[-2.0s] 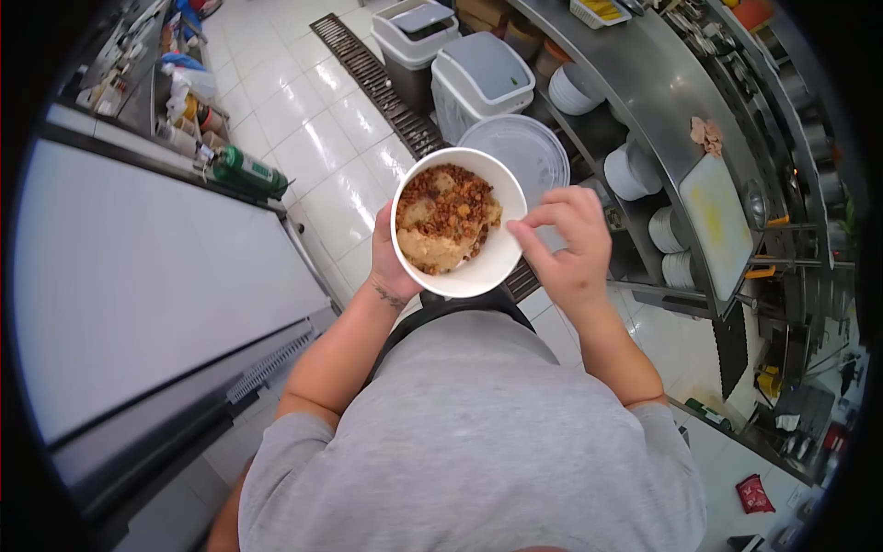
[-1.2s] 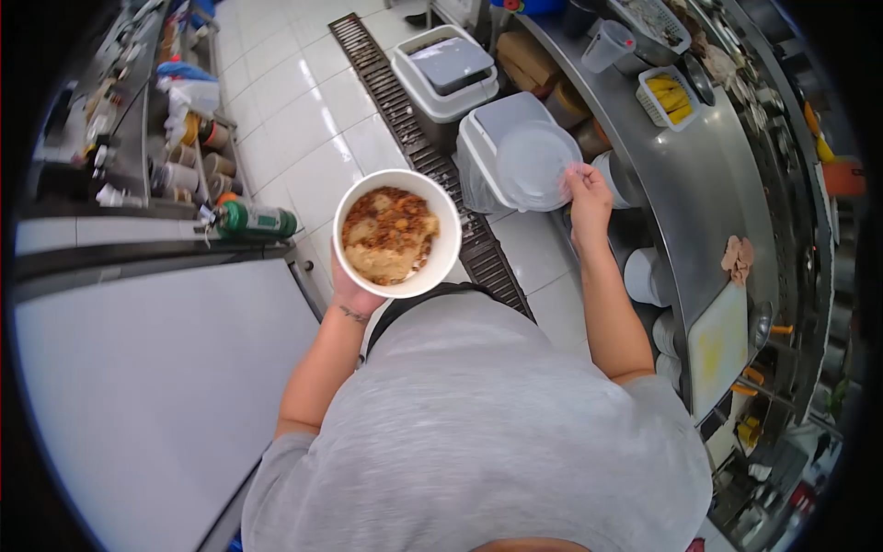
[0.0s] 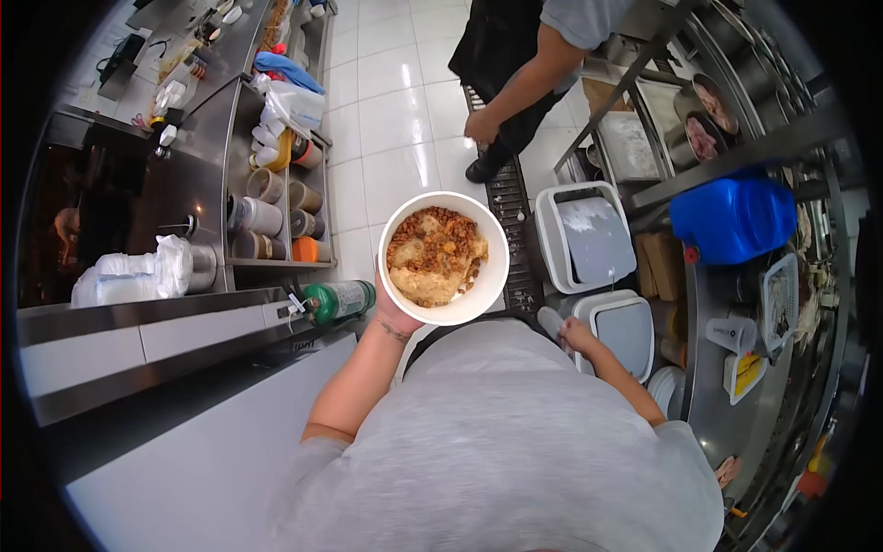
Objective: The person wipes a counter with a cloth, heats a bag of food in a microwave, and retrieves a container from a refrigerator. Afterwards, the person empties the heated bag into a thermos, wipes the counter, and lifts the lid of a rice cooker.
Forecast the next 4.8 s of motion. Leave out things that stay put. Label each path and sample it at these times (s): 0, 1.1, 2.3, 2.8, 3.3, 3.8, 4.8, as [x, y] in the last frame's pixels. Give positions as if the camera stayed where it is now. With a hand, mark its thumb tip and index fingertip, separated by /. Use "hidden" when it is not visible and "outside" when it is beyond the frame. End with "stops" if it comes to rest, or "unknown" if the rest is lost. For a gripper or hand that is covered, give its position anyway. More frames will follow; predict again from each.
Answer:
white paper bowl of food: [443, 258] [492, 129] outside outside outside [264, 5] outside
clear round plastic lid: [553, 326] [534, 158] outside outside outside outside outside
left hand: [389, 238]/[435, 223] [441, 80]/[476, 87] outside outside outside outside outside
right hand: [561, 326]/[562, 325] [542, 101]/[533, 115] outside outside outside outside unknown

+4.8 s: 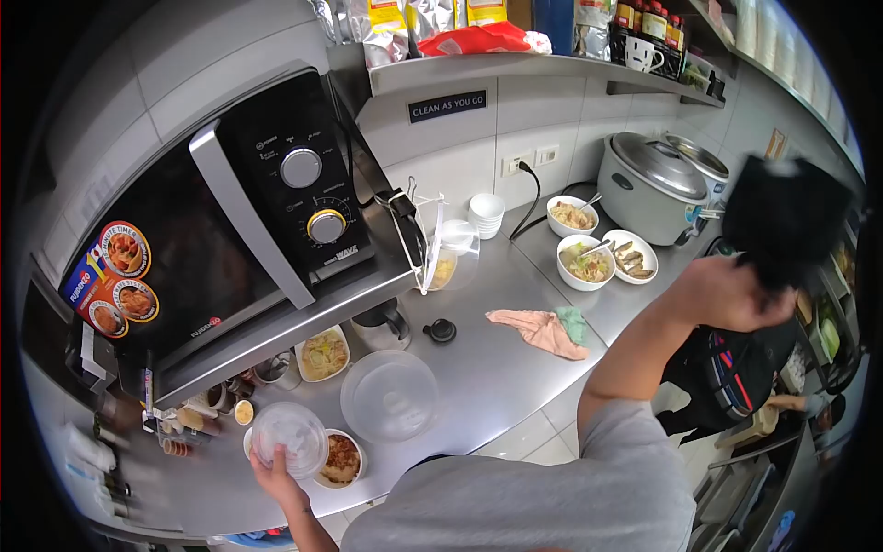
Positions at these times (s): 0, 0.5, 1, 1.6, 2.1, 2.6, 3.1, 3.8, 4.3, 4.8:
clear round plastic lid: [288, 440] [317, 439] [335, 456] stops
large clear plastic container: [389, 395] [389, 395] [389, 395] [412, 400] [484, 361] stops
black microwave door: [186, 255] [186, 255] [186, 255] [186, 255] [186, 255] [182, 291] [110, 461] [113, 485] stops
plastic bag of dark sauce: hidden hidden hidden hidden hidden hidden [174, 275] [184, 234] [145, 356] [356, 418]
left hand: [279, 445]/[263, 435] [305, 441]/[285, 430] [327, 461]/[308, 450] [320, 459]/[297, 456] [302, 412]/[272, 399] [227, 441]/[253, 403] outside [195, 506]/[196, 494] [285, 459]/[277, 449] [305, 453]/[293, 443]
right hand: [745, 235]/[765, 238] [435, 459]/[408, 468] [457, 537]/[442, 543] [456, 393]/[465, 401] [456, 310]/[457, 296] [327, 260]/[335, 222] [196, 271]/[189, 264] [172, 189]/[180, 183] [125, 245]/[127, 254] [357, 390]/[363, 387]

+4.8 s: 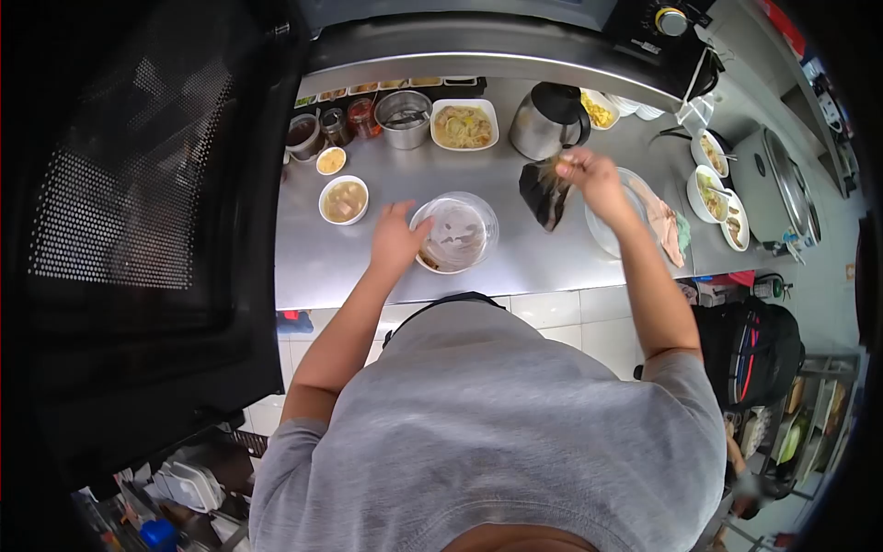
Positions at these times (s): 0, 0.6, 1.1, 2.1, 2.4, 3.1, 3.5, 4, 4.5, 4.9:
white paper bowl of food: [450, 237] [446, 243] outside hidden hidden hidden hidden hidden hidden hidden
clear round plastic lid: [457, 230] [444, 239] outside hidden hidden hidden hidden hidden hidden hidden
black microwave door: [145, 221] [145, 221] [145, 221] [145, 217] [477, 56] [487, 24] stops
plastic bag of dark sauce: [545, 193] [547, 203] [547, 203] [568, 205] [566, 203] [552, 191] [556, 209] [567, 212] [558, 257] [618, 324]
steel thermos with black top: [548, 120] [548, 120] [548, 120] [548, 120] [548, 120] [548, 120] [548, 120] [551, 121] [537, 153] [542, 176]
left hand: [423, 218]/[409, 202] [432, 241]/[417, 234] outside [392, 244]/[335, 257] [546, 168]/[539, 120] [606, 109]/[605, 73] [555, 188]/[545, 181] [543, 180]/[547, 195] [543, 204]/[541, 227] [610, 345]/[600, 353]
right hand: [557, 166]/[560, 167] [468, 230]/[468, 214] [624, 182]/[610, 134] [607, 196]/[594, 181] [581, 232]/[572, 223] [554, 195]/[553, 193] [559, 176]/[559, 175] [574, 123]/[593, 111] [563, 176]/[588, 155] [612, 357]/[622, 346]

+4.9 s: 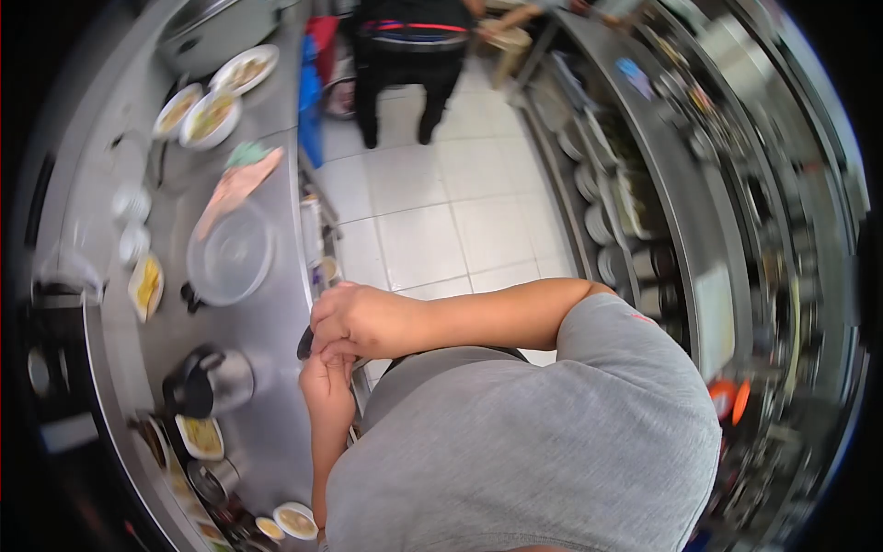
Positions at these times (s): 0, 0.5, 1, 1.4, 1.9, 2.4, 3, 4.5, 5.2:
plastic bag of dark sauce: [306, 344] [559, 336] [674, 354] [687, 330] [704, 339] [699, 339] [691, 325] [648, 334] [652, 357]
knife with yellow handle: hidden hidden hidden hidden hidden hidden [731, 427] [705, 433] [712, 450]
left hand: [332, 346]/[346, 350] [573, 303]/[568, 313] [687, 331]/[677, 340] [697, 309]/[690, 318] [708, 324]/[705, 330] [706, 325]/[703, 332] [702, 313]/[699, 318] [656, 323]/[652, 327] [659, 345]/[656, 350]
right hand: [338, 363]/[324, 352] [614, 315]/[617, 313] [715, 376]/[714, 376] [738, 342]/[740, 333] [746, 406]/[750, 400] [754, 404]/[756, 401] [732, 427]/[742, 423] [691, 445]/[702, 442] [713, 461]/[713, 456]

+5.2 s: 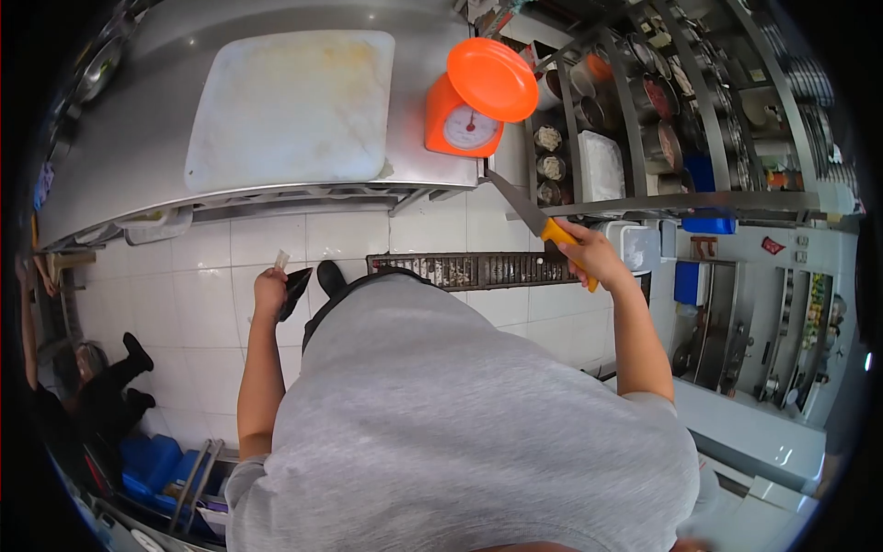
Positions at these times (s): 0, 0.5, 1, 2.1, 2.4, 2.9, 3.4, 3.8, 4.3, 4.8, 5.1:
plastic bag of dark sauce: [294, 290] [356, 300] [325, 335] outside outside outside outside outside outside outside outside
knife with yellow handle: [541, 225] [493, 173] [504, 163] stops
left hand: [279, 268]/[285, 279] [328, 289]/[343, 298] [286, 444]/[293, 424] outside outside outside outside outside outside outside outside
right hand: [564, 245]/[559, 221] [506, 206]/[498, 180] [300, 415]/[292, 413] outside outside outside outside outside outside outside outside

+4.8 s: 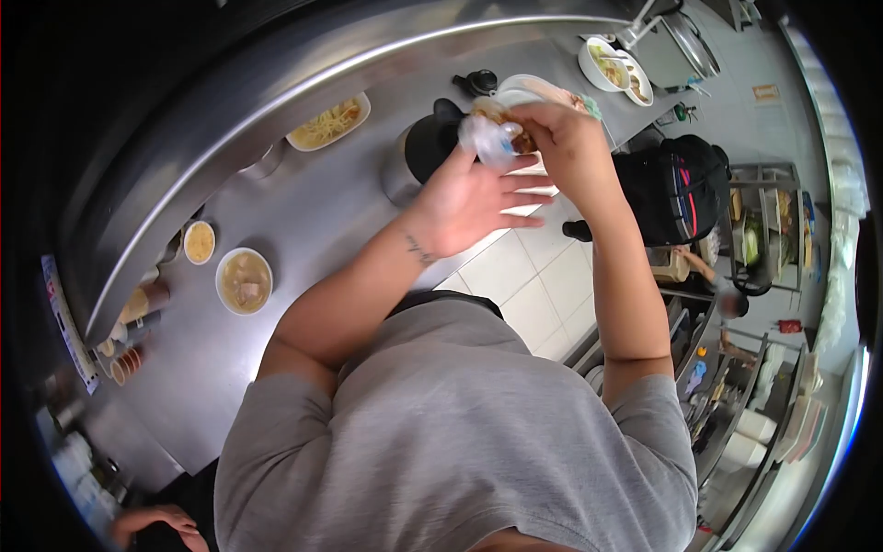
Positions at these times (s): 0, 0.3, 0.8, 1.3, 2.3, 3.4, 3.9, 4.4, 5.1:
plastic bag of dark sauce: [499, 134] [469, 128] [474, 139] [482, 153] [551, 180] outside outside hidden hidden
left hand: [485, 129]/[537, 161] [455, 129]/[451, 107] [415, 104]/[422, 95] [392, 133]/[400, 123] [441, 275]/[424, 226] outside [415, 494]/[416, 494] [401, 498]/[401, 497] [391, 471]/[393, 469]
right hand: [532, 126]/[514, 111] [507, 115]/[494, 101] [508, 141]/[501, 127] [504, 154]/[501, 143] [568, 183]/[516, 150] [375, 439]/[369, 430] [372, 481]/[367, 471] [366, 479]/[359, 470] [485, 381]/[486, 369]

